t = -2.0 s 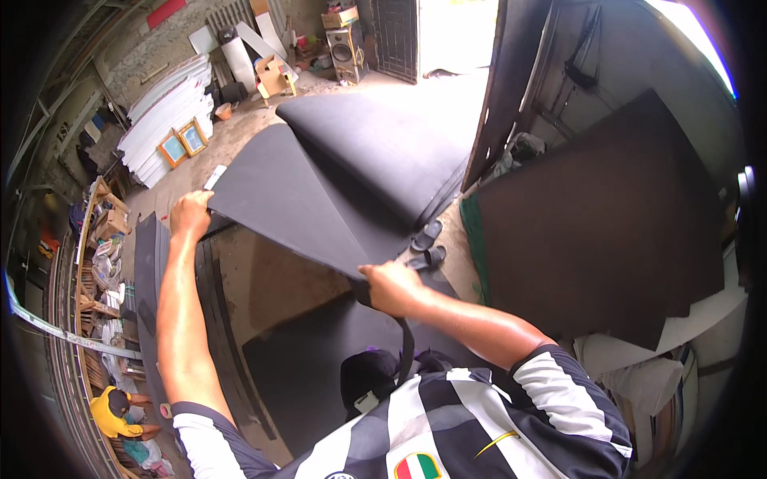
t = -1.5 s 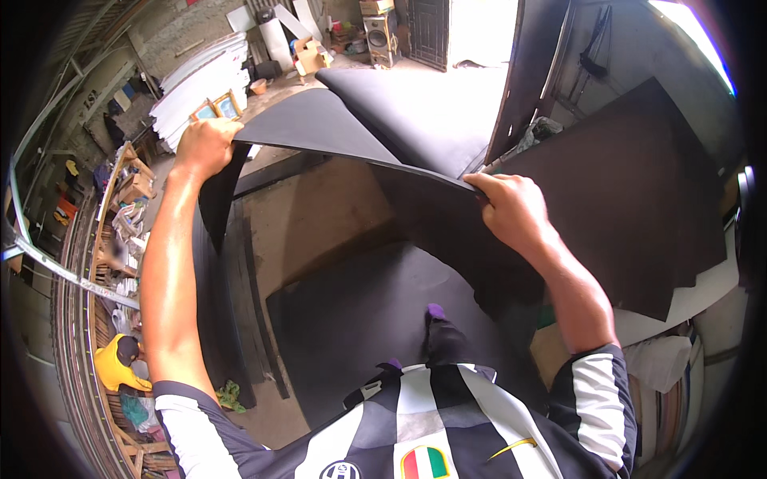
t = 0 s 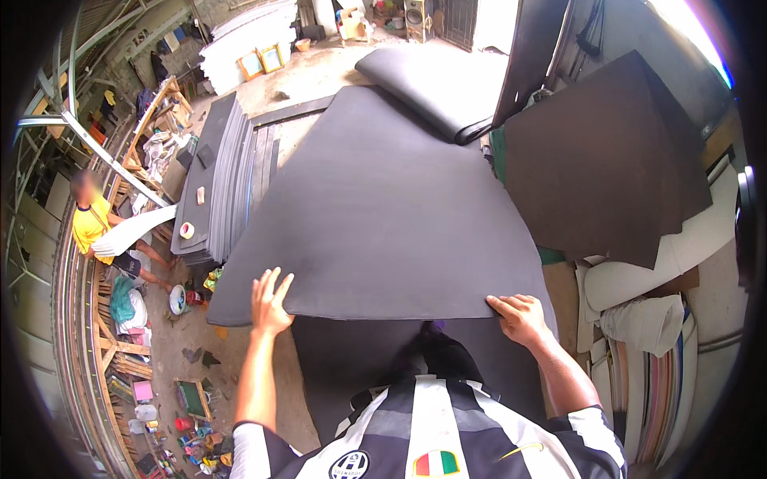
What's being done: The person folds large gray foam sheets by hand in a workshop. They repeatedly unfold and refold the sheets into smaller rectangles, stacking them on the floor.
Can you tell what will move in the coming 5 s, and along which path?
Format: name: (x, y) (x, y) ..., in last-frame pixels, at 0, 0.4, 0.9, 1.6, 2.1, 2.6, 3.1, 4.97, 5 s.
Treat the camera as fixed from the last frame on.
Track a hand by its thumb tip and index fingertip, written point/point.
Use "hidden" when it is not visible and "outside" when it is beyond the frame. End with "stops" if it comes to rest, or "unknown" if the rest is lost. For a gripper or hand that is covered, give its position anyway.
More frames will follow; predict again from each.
large gray foam sheet: (383, 216) (397, 239) (422, 282) (422, 361) (445, 397) (451, 423) (471, 458) (435, 466) (433, 465)
left hand: (290, 304)/(297, 285) (295, 326)/(303, 309) (312, 374)/(319, 360) (332, 451)/(338, 440) outside outside outside outside outside
right hand: (498, 316)/(486, 298) (505, 337)/(493, 322) (521, 385)/(510, 371) (522, 429)/(511, 420) (534, 455)/(523, 450) (539, 471)/(528, 470) outside outside outside

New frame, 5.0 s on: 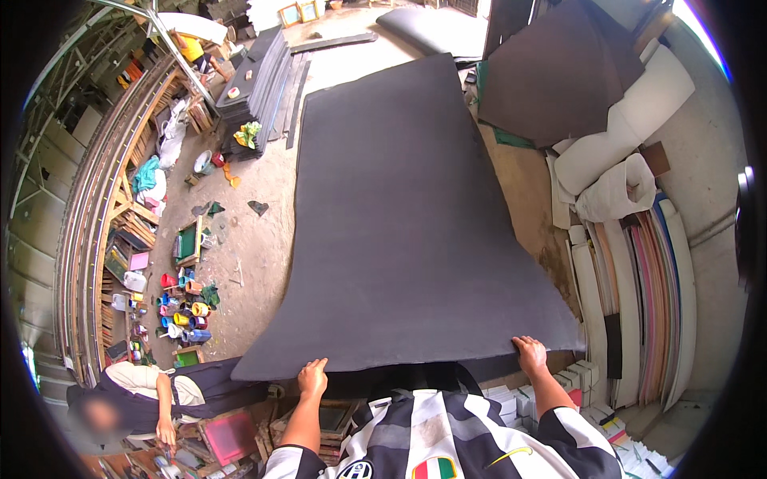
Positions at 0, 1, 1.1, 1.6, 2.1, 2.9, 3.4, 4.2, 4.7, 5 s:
large gray foam sheet: (395, 222) (415, 242) (416, 248) (419, 245) (384, 221) stops
left hand: (321, 372)/(326, 361) (328, 374)/(333, 365) (334, 387)/(338, 378) (396, 387)/(391, 379) (434, 315)/(429, 307) (442, 203)/(439, 201) (430, 124)/(428, 124) (409, 59)/(407, 61) (422, 47)/(420, 50) (429, 53)/(428, 56)
right hand: (523, 350)/(515, 339) (522, 338)/(515, 327) (521, 351)/(515, 341) (500, 367)/(491, 360) (482, 311)/(469, 300) (468, 199)/(461, 190) (455, 125)/(448, 119) (436, 59)/(435, 57) (441, 56)/(445, 57) (441, 59)/(447, 62)

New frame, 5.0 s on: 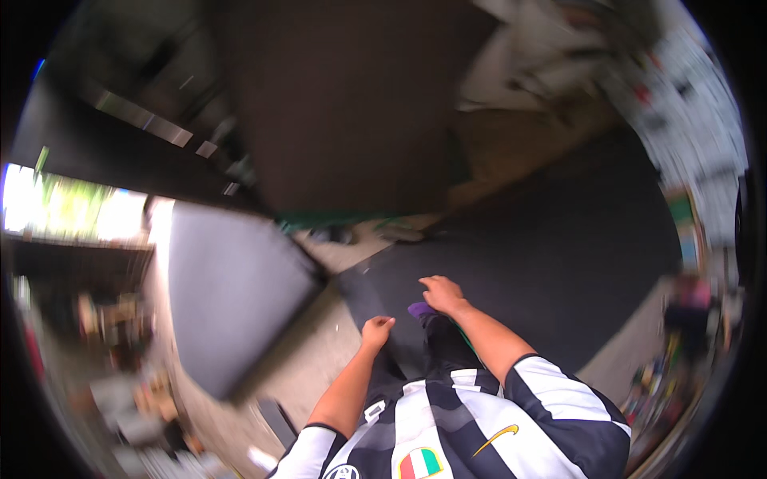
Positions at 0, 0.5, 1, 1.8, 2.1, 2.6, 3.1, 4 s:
large gray foam sheet: (539, 257) (539, 257) (539, 257) (475, 317) (475, 310) (204, 317) stops
left hand: (393, 320)/(390, 321) (384, 319)/(381, 319) (383, 294)/(370, 295) (357, 281)/(348, 283) (350, 285)/(343, 288) (378, 310)/(373, 309) (352, 299)/(354, 299) (311, 307)/(315, 307)
right hand: (427, 293)/(423, 280) (420, 339)/(428, 330) (415, 360)/(420, 365) (409, 381)/(405, 384) (404, 382)/(402, 384) (420, 359)/(425, 359) (383, 316)/(388, 308) (315, 276)/(324, 263)

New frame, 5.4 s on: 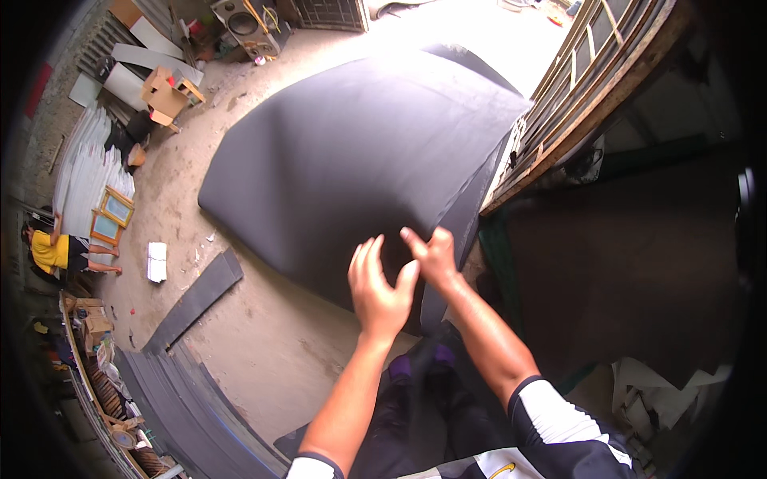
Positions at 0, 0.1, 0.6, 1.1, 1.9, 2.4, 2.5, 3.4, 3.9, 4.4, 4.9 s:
large gray foam sheet: (360, 174) (355, 167) (331, 170) (161, 250) hidden hidden hidden hidden hidden hidden hidden
left hand: (415, 268)/(385, 244) (455, 243)/(421, 194) (340, 276)/(337, 241) (292, 358)/(306, 339) unknown
right hand: (405, 231)/(419, 238) (388, 257)/(404, 250) (477, 232)/(428, 217) (386, 335)/(302, 285) outside unknown

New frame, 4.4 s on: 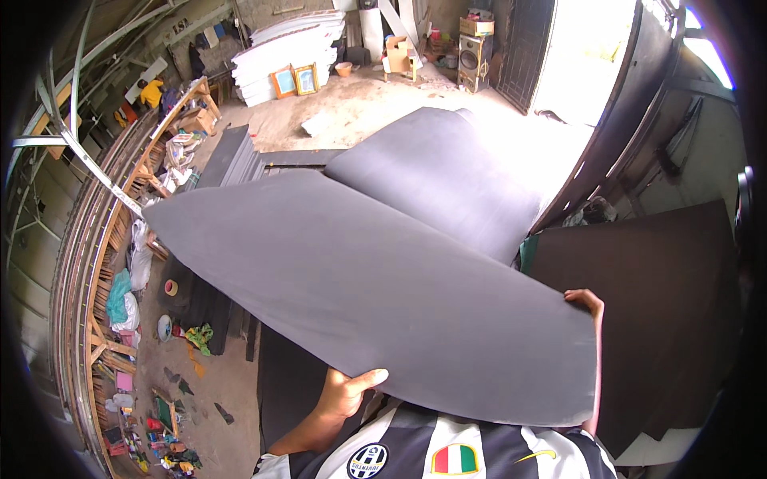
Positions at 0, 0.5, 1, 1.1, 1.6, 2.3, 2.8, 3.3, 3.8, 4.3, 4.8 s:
large gray foam sheet: (401, 245) (426, 227) (415, 239) (411, 237) (399, 328) (337, 441) outside outside outside outside outside
left hand: (386, 375)/(374, 337) (478, 320)/(478, 308) (263, 286)/(269, 267) (249, 285)/(257, 264) (235, 357)/(242, 337) (236, 468)/(242, 463) outside outside outside outside outside
right hand: (580, 305)/(580, 297) (525, 351)/(528, 321) (537, 341)/(531, 319) (540, 340)/(531, 315) (618, 389)/(613, 364) outside outside outside outside outside outside

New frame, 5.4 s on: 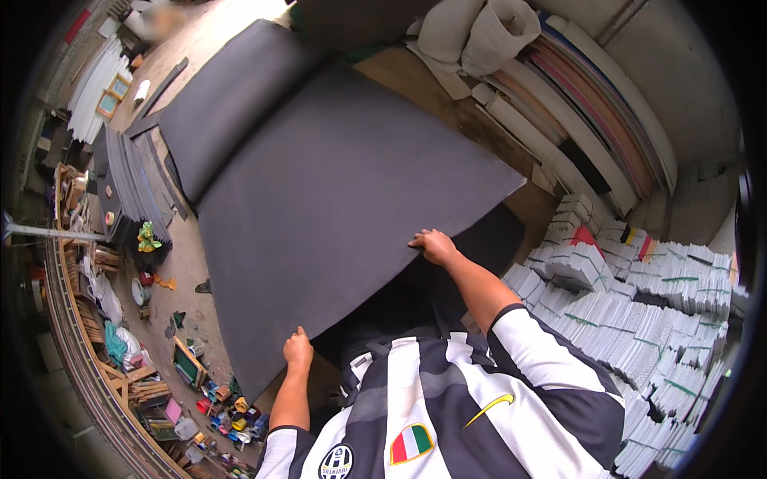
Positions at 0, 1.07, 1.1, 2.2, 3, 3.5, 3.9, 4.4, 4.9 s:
large gray foam sheet: (318, 180) (321, 203) (321, 203) (305, 138) stops
left hand: (302, 341)/(298, 329) (398, 349)/(394, 345) (400, 350)/(396, 346) (317, 250)/(315, 247) (192, 206)/(195, 205) (157, 183)/(161, 184) (142, 153)/(146, 154) (152, 140)/(153, 142) (170, 138)/(171, 142)
right hand: (429, 249)/(409, 244) (491, 253)/(478, 253) (491, 255)/(479, 255) (341, 222)/(333, 218) (204, 179)/(204, 177) (161, 163)/(162, 161) (147, 143)/(148, 141) (157, 135)/(160, 130) (184, 132)/(184, 126)

